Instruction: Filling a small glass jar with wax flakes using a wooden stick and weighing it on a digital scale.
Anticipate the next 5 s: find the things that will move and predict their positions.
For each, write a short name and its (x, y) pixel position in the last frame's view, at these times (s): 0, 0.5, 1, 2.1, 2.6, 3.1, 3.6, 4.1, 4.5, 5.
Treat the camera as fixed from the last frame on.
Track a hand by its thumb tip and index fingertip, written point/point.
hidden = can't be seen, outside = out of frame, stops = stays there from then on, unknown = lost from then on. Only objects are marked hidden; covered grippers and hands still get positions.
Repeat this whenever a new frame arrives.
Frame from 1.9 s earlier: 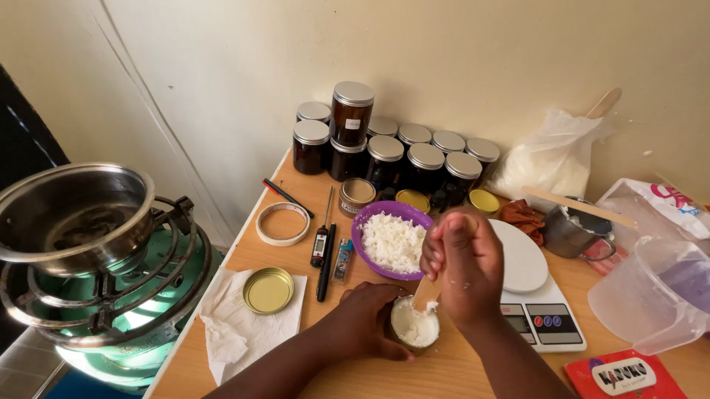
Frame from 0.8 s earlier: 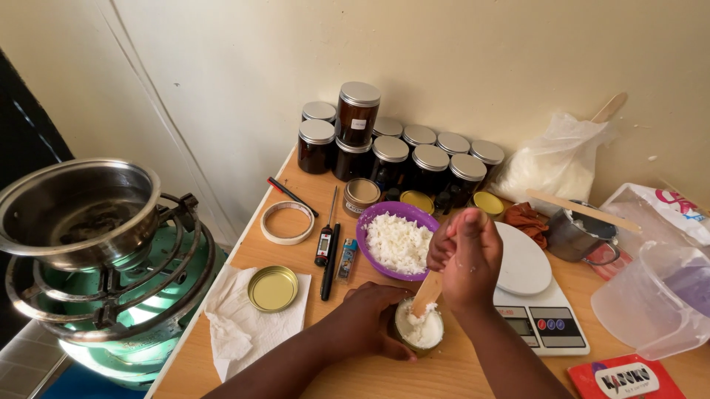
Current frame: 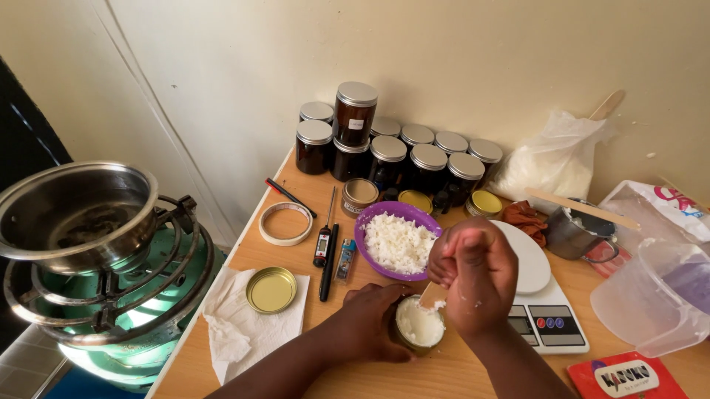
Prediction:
wide wooden stick: (435, 293) (432, 292) (418, 300) (431, 283) (438, 262) stops
left hand: (411, 365)/(416, 290) (411, 363)/(420, 293) (409, 367)/(418, 302) (410, 365)/(416, 298) (407, 374)/(416, 293) (223, 330)/(225, 347) (177, 299)/(169, 294) (182, 284)/(180, 276) (177, 286)/(189, 273) (180, 286)/(189, 273)
right hand: (468, 235)/(449, 259) (464, 238)/(445, 258) (443, 264)/(430, 279) (473, 205)/(452, 229) (496, 197)/(485, 194) (488, 226)/(499, 207) (205, 240)/(202, 238) (189, 241)/(184, 250) (181, 246)/(174, 256) (188, 249)/(182, 257)

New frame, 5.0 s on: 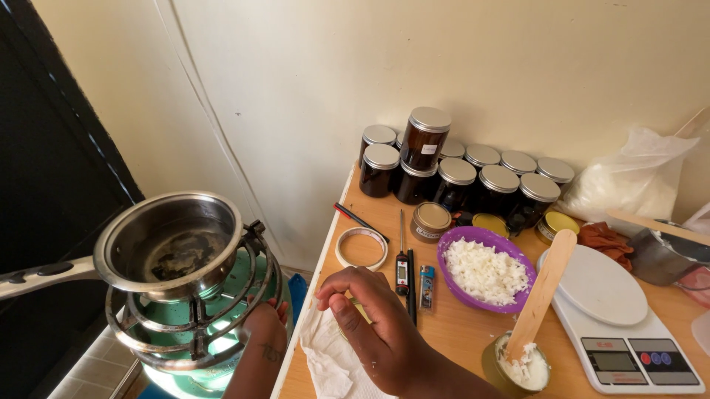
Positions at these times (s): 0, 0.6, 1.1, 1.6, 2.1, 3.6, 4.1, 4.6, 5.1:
small olive-gold wax jar: (516, 365) (516, 365) (516, 365) (534, 362) (533, 363) (535, 367) (538, 366) (537, 367) (531, 363)
wide wooden stick: (540, 295) (540, 295) (553, 294) (581, 299) (562, 296) (565, 314) (629, 299) (665, 297) (628, 314)
left hand: (254, 311)/(261, 297) (280, 348)/(275, 339) outside/(466, 331) outside/(536, 331) outside/(532, 337) outside/(540, 335) outside/(547, 334) outside/(538, 336) outside/(529, 336)
right hand: (339, 300)/(320, 303) (572, 232)/(576, 222) (569, 239)/(579, 222) (597, 257)/(570, 258) (575, 249)/(566, 247) (586, 259)/(583, 245) (664, 241)/(662, 233) outside/(701, 231) (664, 267)/(643, 268)

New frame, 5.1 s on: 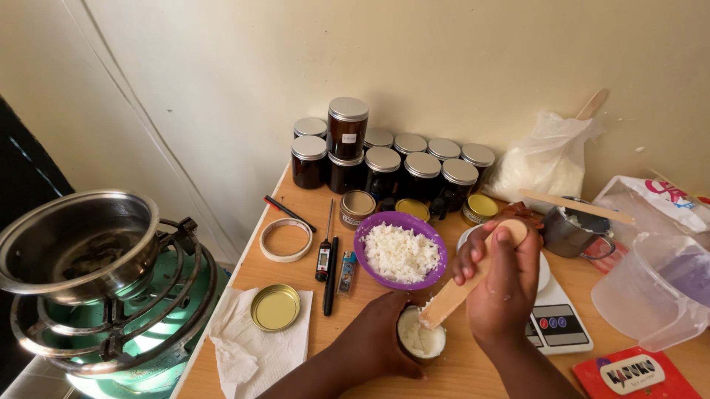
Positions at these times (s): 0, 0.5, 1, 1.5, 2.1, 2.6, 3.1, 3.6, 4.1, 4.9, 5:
small olive-gold wax jar: (420, 334) (420, 334) (418, 334) (420, 334) (429, 335) (408, 203) (410, 206) (417, 211) (419, 207) (403, 196) (404, 196)
wide wooden stick: (470, 276) (448, 297) (441, 305) (433, 301) (452, 285) (485, 208) (487, 227) (465, 242) (494, 227) stops
left hand: (424, 378)/(421, 308) (422, 374)/(419, 320) (422, 374)/(418, 320) (421, 377)/(420, 314) (430, 376)/(428, 315) (408, 230)/(408, 181) (398, 224)/(417, 181) (400, 215)/(427, 197) (397, 218)/(432, 200) (383, 211)/(404, 173) (385, 213)/(406, 173)
right hand: (500, 232)/(487, 234) (478, 285)/(454, 287) (474, 297)/(453, 294) (480, 260)/(457, 269) (487, 217)/(471, 232) (507, 200)/(479, 203) (495, 223)/(487, 226) (465, 238)/(466, 233) (493, 217)/(487, 223) (496, 229)/(496, 223) (495, 229)/(495, 222)

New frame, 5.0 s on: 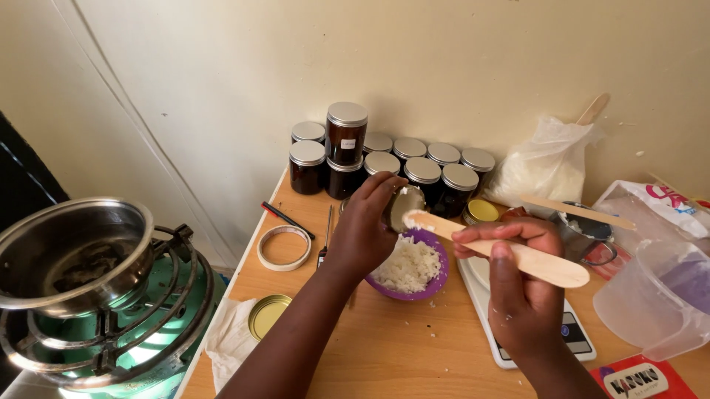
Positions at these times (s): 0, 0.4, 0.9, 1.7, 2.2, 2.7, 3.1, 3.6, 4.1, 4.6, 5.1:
small olive-gold wax jar: (405, 208) (409, 208) (406, 211) (413, 272) (404, 358) stops
wide wooden stick: (497, 248) (504, 233) (492, 238) (470, 238) (427, 276) (390, 272) (386, 273) (359, 261) (346, 269) (364, 275) (367, 271)
wide wooden stick: (578, 212) (578, 212) (578, 212) (578, 212) (578, 212) (578, 212) (588, 216) (540, 250) (452, 313) (461, 312) (454, 323)
left hand: (385, 223)/(406, 183) (389, 220)/(408, 183) (394, 224)/(406, 186) (424, 309)/(398, 260) outside/(399, 317) (403, 285)/(390, 245) (385, 279)/(371, 242) (337, 258)/(338, 235) (325, 261)/(331, 242) (344, 268)/(351, 251) (349, 268)/(350, 249)
right hand: (500, 245)/(500, 237) (509, 228)/(501, 228) (492, 236)/(477, 226) (469, 242)/(477, 216) (417, 288)/(412, 264) (423, 276)/(409, 244) (517, 206)/(536, 193) (549, 185)/(538, 171) (487, 347)/(474, 318) (467, 327)/(462, 291) (462, 338)/(457, 304)

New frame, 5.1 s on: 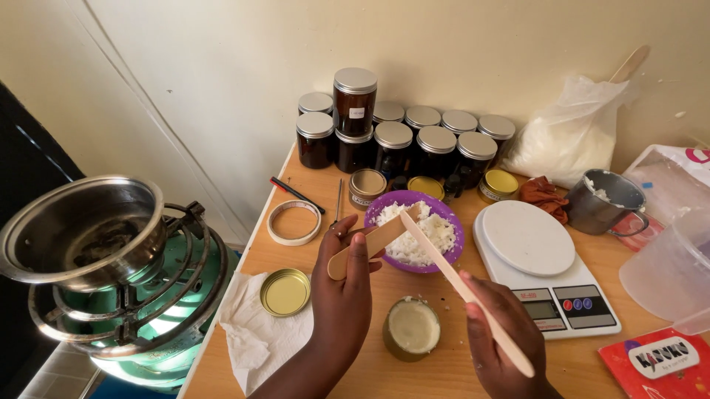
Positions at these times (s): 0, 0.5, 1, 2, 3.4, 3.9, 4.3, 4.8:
wide wooden stick: (466, 293) (502, 270) (511, 267) (457, 273) (459, 275) (468, 271) (458, 282) (466, 277)
right hand: (475, 308)/(470, 273) (563, 288)/(508, 252) (544, 295)/(533, 263) (468, 303)/(457, 272) (469, 304)/(459, 272) (480, 300)/(471, 269) (471, 312)/(460, 281) (477, 306)/(467, 274)

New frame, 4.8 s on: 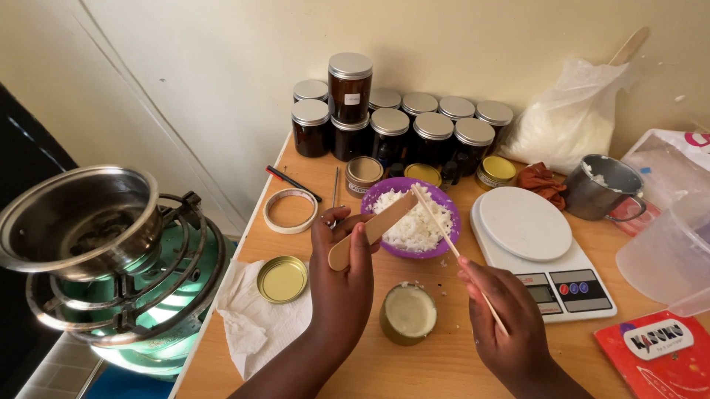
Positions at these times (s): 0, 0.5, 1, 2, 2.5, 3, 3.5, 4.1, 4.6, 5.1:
wide wooden stick: (374, 229) (378, 231) (365, 232) (357, 227) (355, 227) (369, 234) (366, 229) (359, 227) (358, 224) (380, 235)
wide wooden stick: (460, 259) (458, 255) (461, 254) (450, 256) (464, 247) (429, 275) (452, 252) (441, 258) (463, 246) (459, 252)
left hand: (359, 229)/(351, 214) (365, 232)/(357, 218) (367, 227)/(346, 209) (336, 248)/(323, 217) (332, 254)/(321, 225) (347, 254)/(341, 225) (341, 255)/(336, 224) (337, 246)/(323, 219) (332, 252)/(324, 220) (355, 261)/(373, 246)
right hand: (473, 290)/(463, 258) (468, 284)/(458, 254) (475, 285)/(464, 254) (464, 286)/(450, 257) (476, 273)/(467, 245) (450, 309)/(431, 285) (471, 281)/(458, 256) (459, 289)/(445, 263) (475, 273)/(465, 247) (485, 282)/(471, 256)

